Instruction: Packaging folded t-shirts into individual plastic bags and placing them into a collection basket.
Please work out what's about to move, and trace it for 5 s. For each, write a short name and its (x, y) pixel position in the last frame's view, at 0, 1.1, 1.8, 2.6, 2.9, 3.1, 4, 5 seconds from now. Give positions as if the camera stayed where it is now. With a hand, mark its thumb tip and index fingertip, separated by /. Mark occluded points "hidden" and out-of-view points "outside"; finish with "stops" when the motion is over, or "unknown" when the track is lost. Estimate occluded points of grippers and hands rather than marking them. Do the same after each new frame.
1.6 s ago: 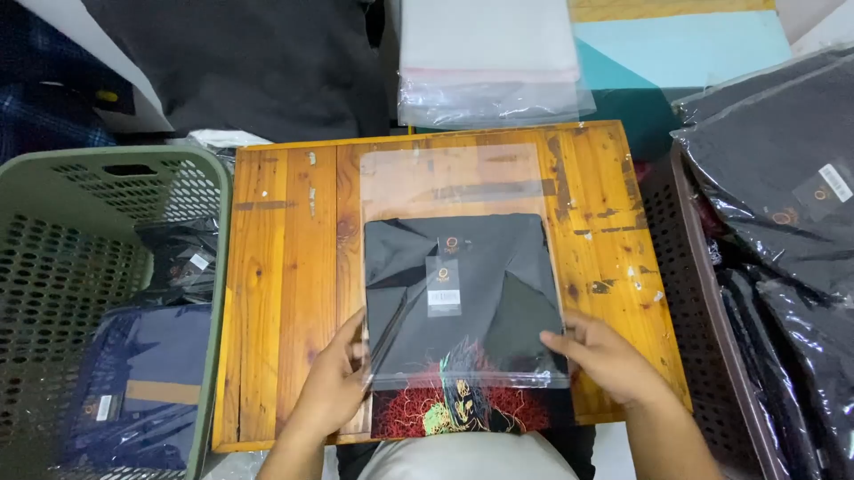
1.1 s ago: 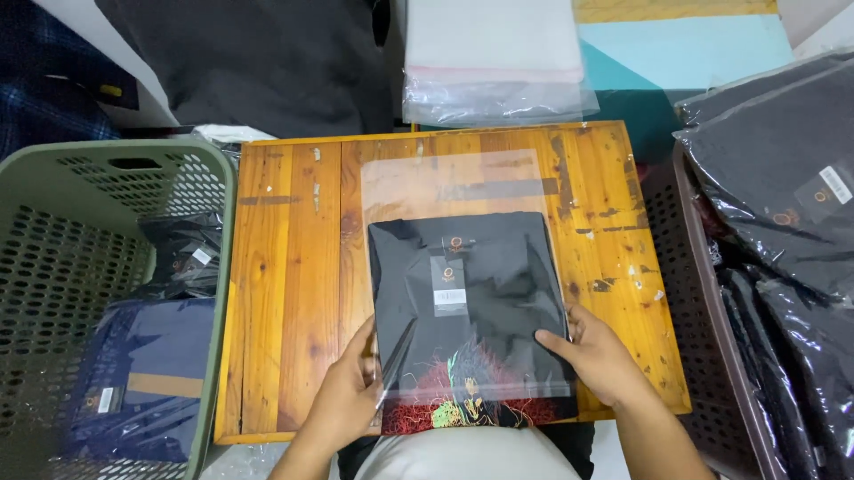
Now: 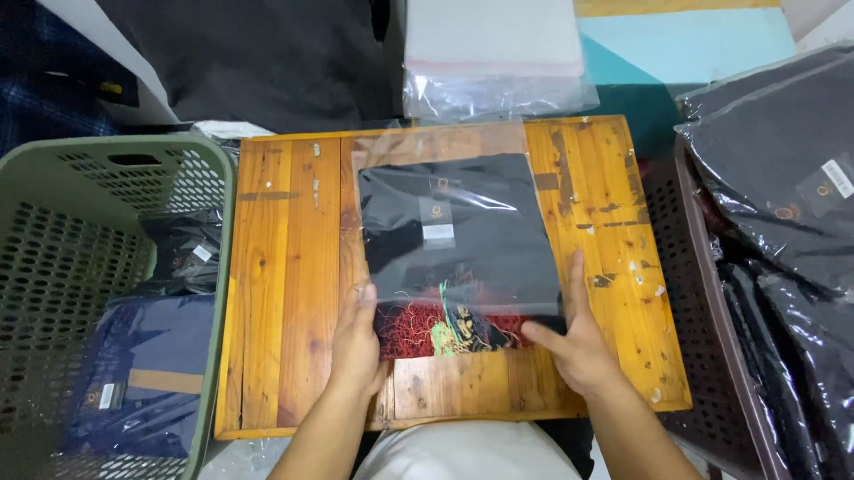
folded black graphic t-shirt: (456, 256) (450, 252) (453, 267) (457, 324) (457, 324) (459, 332) (456, 276) (440, 237)
clear plastic bag: (454, 220) (447, 227) (451, 234) (453, 277) (455, 286) (458, 304) (454, 261) (440, 233)
left hand: (371, 287)/(365, 278) (382, 314)/(378, 296) (386, 352)/(363, 307) (379, 315)/(382, 308) (391, 337)/(382, 300) (387, 349)/(379, 311) (379, 303)/(376, 265) (387, 291)/(356, 253)
right hand: (522, 321)/(580, 250) (535, 316)/(536, 289) (546, 333)/(548, 324) (539, 287)/(546, 283) (525, 314)/(531, 282) (528, 334)/(535, 299) (550, 276)/(549, 253) (506, 283)/(537, 226)

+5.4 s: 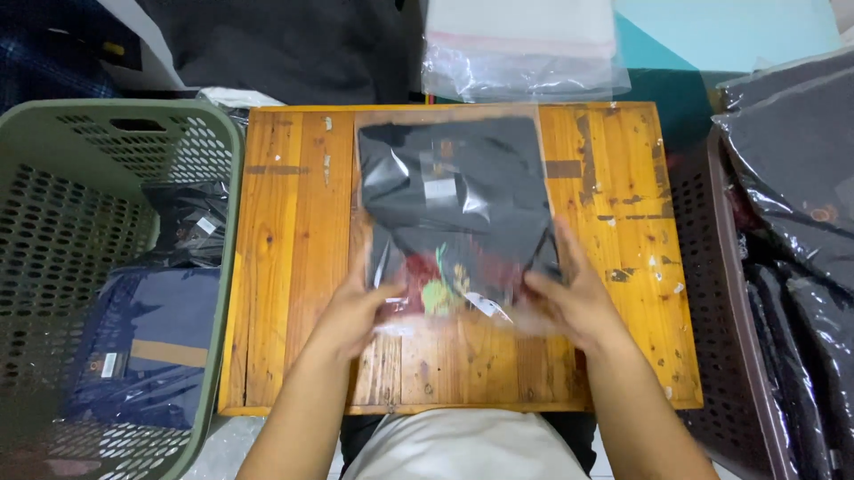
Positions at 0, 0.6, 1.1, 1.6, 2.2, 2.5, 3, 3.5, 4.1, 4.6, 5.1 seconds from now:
folded black graphic t-shirt: (456, 216) (456, 200) (455, 203) (455, 201) (454, 188) (453, 189) (452, 188) (448, 184) (448, 184) (442, 222) (441, 220)
clear plastic bag: (456, 216) (456, 206) (455, 207) (455, 204) (454, 192) (453, 193) (451, 192) (447, 189) (448, 188) (443, 228) (441, 226)
left hand: (399, 286)/(364, 237) (396, 308)/(379, 254) (423, 309)/(435, 287) (463, 307)/(487, 288) (467, 325)/(454, 267) (376, 294)/(360, 265) (369, 292)/(372, 274) (385, 291)/(358, 263) (414, 267)/(414, 274) (410, 314)/(410, 317) (409, 317)/(412, 308)
right hand: (507, 297)/(546, 219) (536, 314)/(552, 255) (450, 371)/(451, 346) (437, 288)/(431, 247) (427, 265)/(425, 229) (404, 293)/(409, 235) (401, 260)/(393, 224) (416, 311)/(412, 239) (435, 285)/(428, 228) (432, 319)/(422, 266) (426, 299)/(421, 251)

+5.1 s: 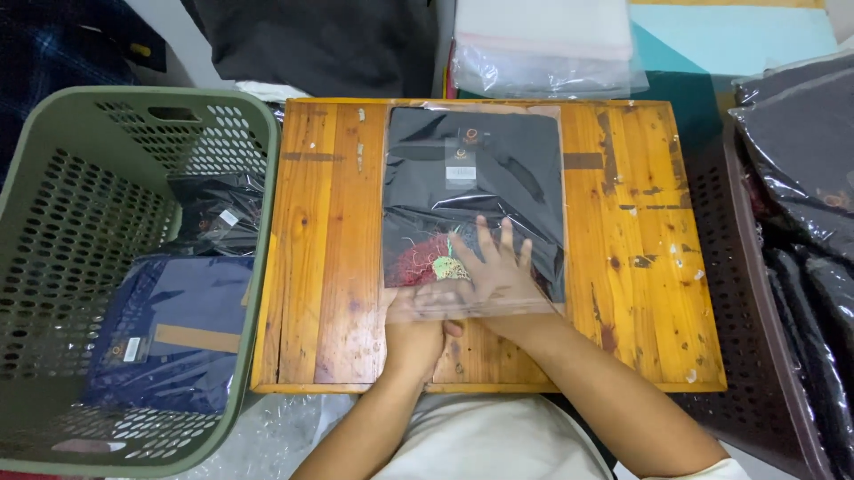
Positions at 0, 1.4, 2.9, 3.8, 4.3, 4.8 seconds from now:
folded black graphic t-shirt: (472, 203) (471, 200) (474, 203) (474, 219) (479, 215) (484, 224)
clear plastic bag: (472, 209) (472, 210) (473, 220) (474, 234) (479, 221) (484, 224)
left hand: (441, 296)/(443, 288) (439, 306)/(425, 299) (416, 314)/(423, 261) (386, 318)/(401, 315) (377, 277)/(389, 282) (363, 237)/(378, 234)
right hand: (456, 281)/(451, 234) (451, 270)/(440, 231) (514, 311)/(507, 269) (578, 309)/(565, 308) (605, 278)/(590, 280) (639, 247)/(621, 245)

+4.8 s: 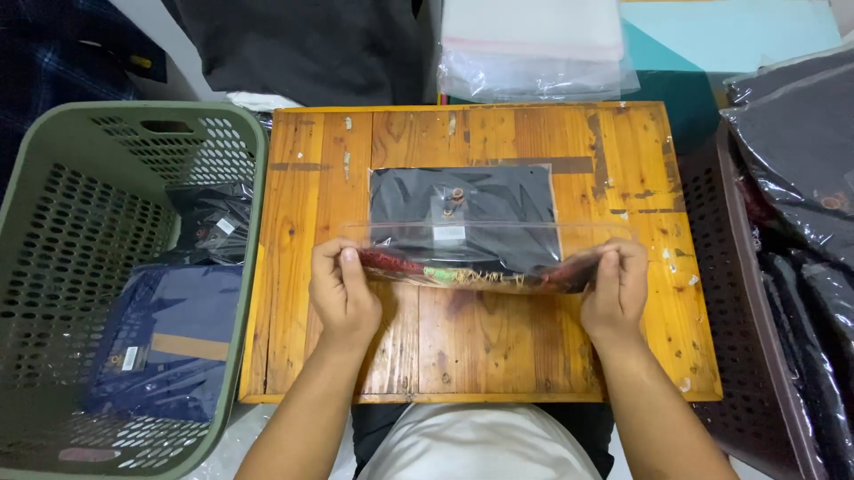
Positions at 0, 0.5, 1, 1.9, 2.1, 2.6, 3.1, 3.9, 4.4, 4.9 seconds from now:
folded black graphic t-shirt: (467, 233) (480, 299) (476, 263) (477, 259) (477, 263) stops
clear plastic bag: (467, 233) (483, 270) (478, 246) (478, 242) (477, 246) (478, 248) (479, 251) (478, 251) (470, 253) (462, 248)
left hand: (343, 249)/(359, 246) (297, 231)/(317, 234) (375, 154)/(383, 153) (465, 164)/(464, 131) (471, 171)/(471, 155) (462, 167)/(463, 163) (467, 170)/(471, 156) (395, 149)/(378, 136) (384, 147)/(386, 141) (389, 139)/(392, 126)
right hand: (627, 255)/(610, 252) (670, 220)/(658, 227) (589, 155)/(578, 157) (492, 164)/(487, 133) (486, 174)/(490, 144) (487, 169)/(486, 158) (488, 168)/(491, 152) (537, 160)/(538, 142) (399, 137)/(394, 130) (393, 132)/(390, 128)

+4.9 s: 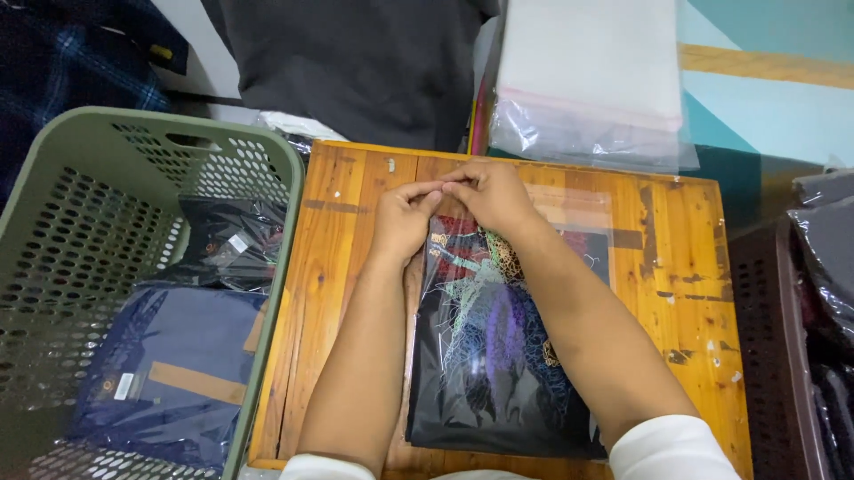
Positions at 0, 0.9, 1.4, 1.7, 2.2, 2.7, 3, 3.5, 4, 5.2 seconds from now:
thin adhesive backing strip: hidden (569, 184) (710, 229) hidden hidden hidden hidden hidden hidden hidden
left hand: (441, 194)/(446, 181) (419, 192)/(420, 175) (418, 191)/(415, 180) (425, 194)/(425, 185) (429, 197)/(429, 186) (428, 197)/(428, 184) (438, 204)/(421, 184) (428, 211)/(435, 200) (439, 212)/(447, 202) (436, 210)/(442, 202)
right hand: (445, 187)/(443, 181) (684, 179)/(680, 174) (789, 243)/(783, 249) (641, 252)/(638, 240) (590, 201)/(592, 200) (688, 218)/(697, 229) (737, 224)/(781, 203) (615, 221)/(636, 200) (615, 228)/(616, 220) (620, 237)/(616, 229)

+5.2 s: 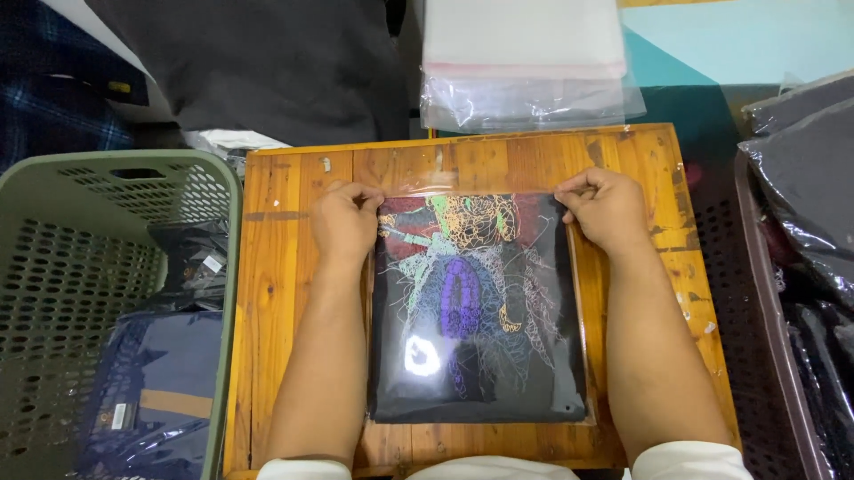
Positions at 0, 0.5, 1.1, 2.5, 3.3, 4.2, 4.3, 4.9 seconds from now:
left hand: (375, 202)/(378, 194) (376, 198)/(379, 189) (374, 201)/(375, 189) (377, 211)/(374, 191) (375, 210)/(381, 196) (379, 221)/(382, 195) stops
right hand: (566, 199)/(560, 192) (558, 197)/(558, 173) (568, 194)/(567, 182) (573, 196)/(568, 187) (561, 205)/(565, 194) (563, 228)/(563, 199) stops

